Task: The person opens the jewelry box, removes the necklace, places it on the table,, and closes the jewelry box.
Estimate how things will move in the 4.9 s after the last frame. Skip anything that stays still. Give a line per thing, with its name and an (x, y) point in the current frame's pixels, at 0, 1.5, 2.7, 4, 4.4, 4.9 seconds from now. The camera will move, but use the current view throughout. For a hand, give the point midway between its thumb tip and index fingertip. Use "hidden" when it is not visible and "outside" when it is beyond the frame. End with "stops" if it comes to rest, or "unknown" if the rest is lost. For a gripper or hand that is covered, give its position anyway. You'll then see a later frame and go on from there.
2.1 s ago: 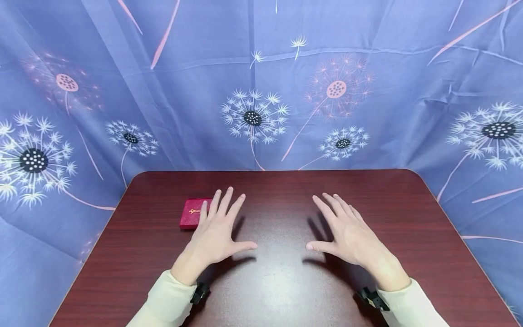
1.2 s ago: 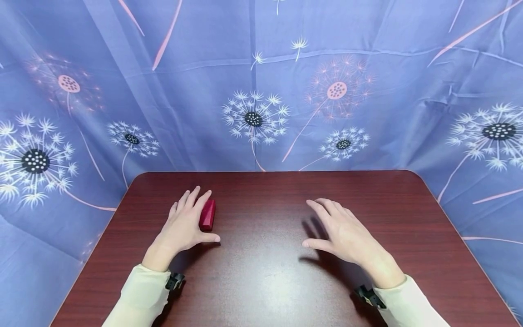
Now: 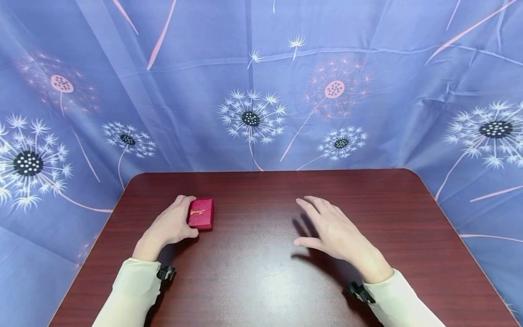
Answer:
red jewelry box lid: (199, 212) (251, 211) (288, 215) (292, 213) stops
red jewelry box base: (200, 224) (252, 224) (289, 228) (291, 224) stops
left hand: (198, 215) (249, 213) (282, 216) stops

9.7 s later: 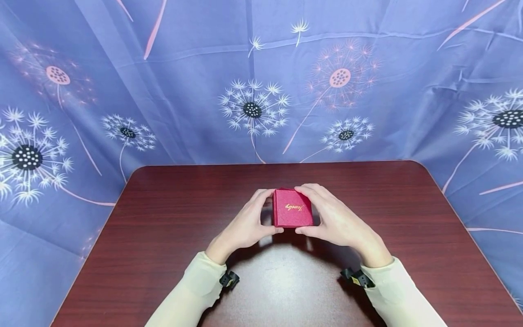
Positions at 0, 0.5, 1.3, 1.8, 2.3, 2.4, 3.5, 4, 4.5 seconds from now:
red jewelry box lid: (294, 207) (298, 208) (313, 207) (331, 205) (357, 205) (362, 206) (394, 219) (397, 224) (397, 226)
red jewelry box base: (290, 220) (277, 211) (283, 208) stops
black foam insert: hidden (275, 209) (282, 209) stops
right hand: (299, 210) (301, 209) (317, 208) (336, 206) (362, 208) (367, 209) (399, 223) (404, 228) (404, 230)

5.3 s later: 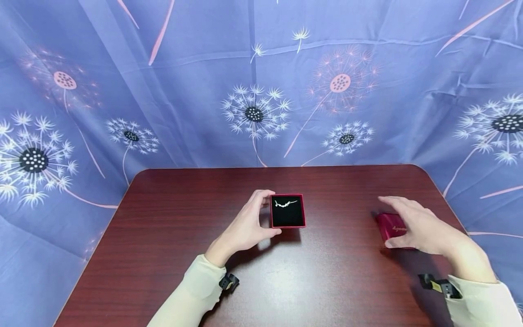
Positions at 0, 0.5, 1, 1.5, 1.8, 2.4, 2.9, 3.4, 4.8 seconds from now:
red jewelry box base: (288, 211) (291, 216) (289, 221) (290, 232) (290, 236) (289, 237) (289, 243) stops
black foam insert: (288, 212) (290, 216) (288, 221) (289, 232) (289, 236) stops
silver necklace: (285, 205) (286, 209) (286, 214) (287, 226) (286, 230) (286, 232) (286, 233) (286, 233) (291, 244)
left hand: (280, 212) (282, 217) (281, 222) (281, 233) stops
right hand: (383, 222) (327, 218) (304, 223) (304, 233) (304, 238) (304, 238) (301, 231) (306, 234) (305, 233)

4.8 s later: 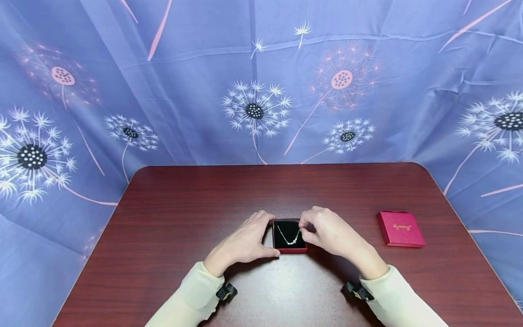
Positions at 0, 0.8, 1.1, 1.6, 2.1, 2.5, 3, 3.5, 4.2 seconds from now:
black foam insert: (288, 234) (289, 233) (289, 230) (289, 228) (289, 225) (291, 223) stops
silver necklace: (291, 242) (291, 239) (291, 236) (291, 234) (292, 232) (293, 229) stops
left hand: (280, 235) (280, 235) (280, 237) (280, 236) (281, 235) (282, 228) (281, 219) stops
right hand: (305, 231) (300, 223) (301, 222) (302, 219) (302, 216) stops

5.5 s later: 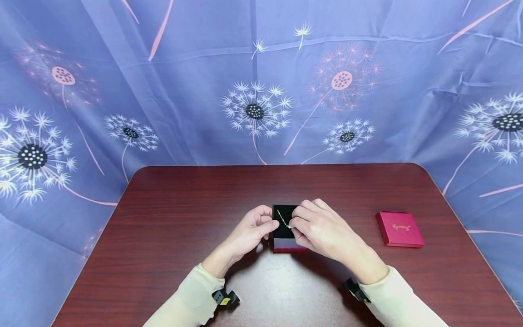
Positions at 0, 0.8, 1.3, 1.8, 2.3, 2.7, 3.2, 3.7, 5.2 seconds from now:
silver necklace: (288, 225) (286, 218) (286, 213) (283, 209) (281, 206) (279, 206) (277, 204) (276, 203) (286, 195)
right hand: (297, 227) (291, 220) (293, 213) (290, 209) (287, 202) (281, 202) (278, 197) (275, 196) (290, 191)

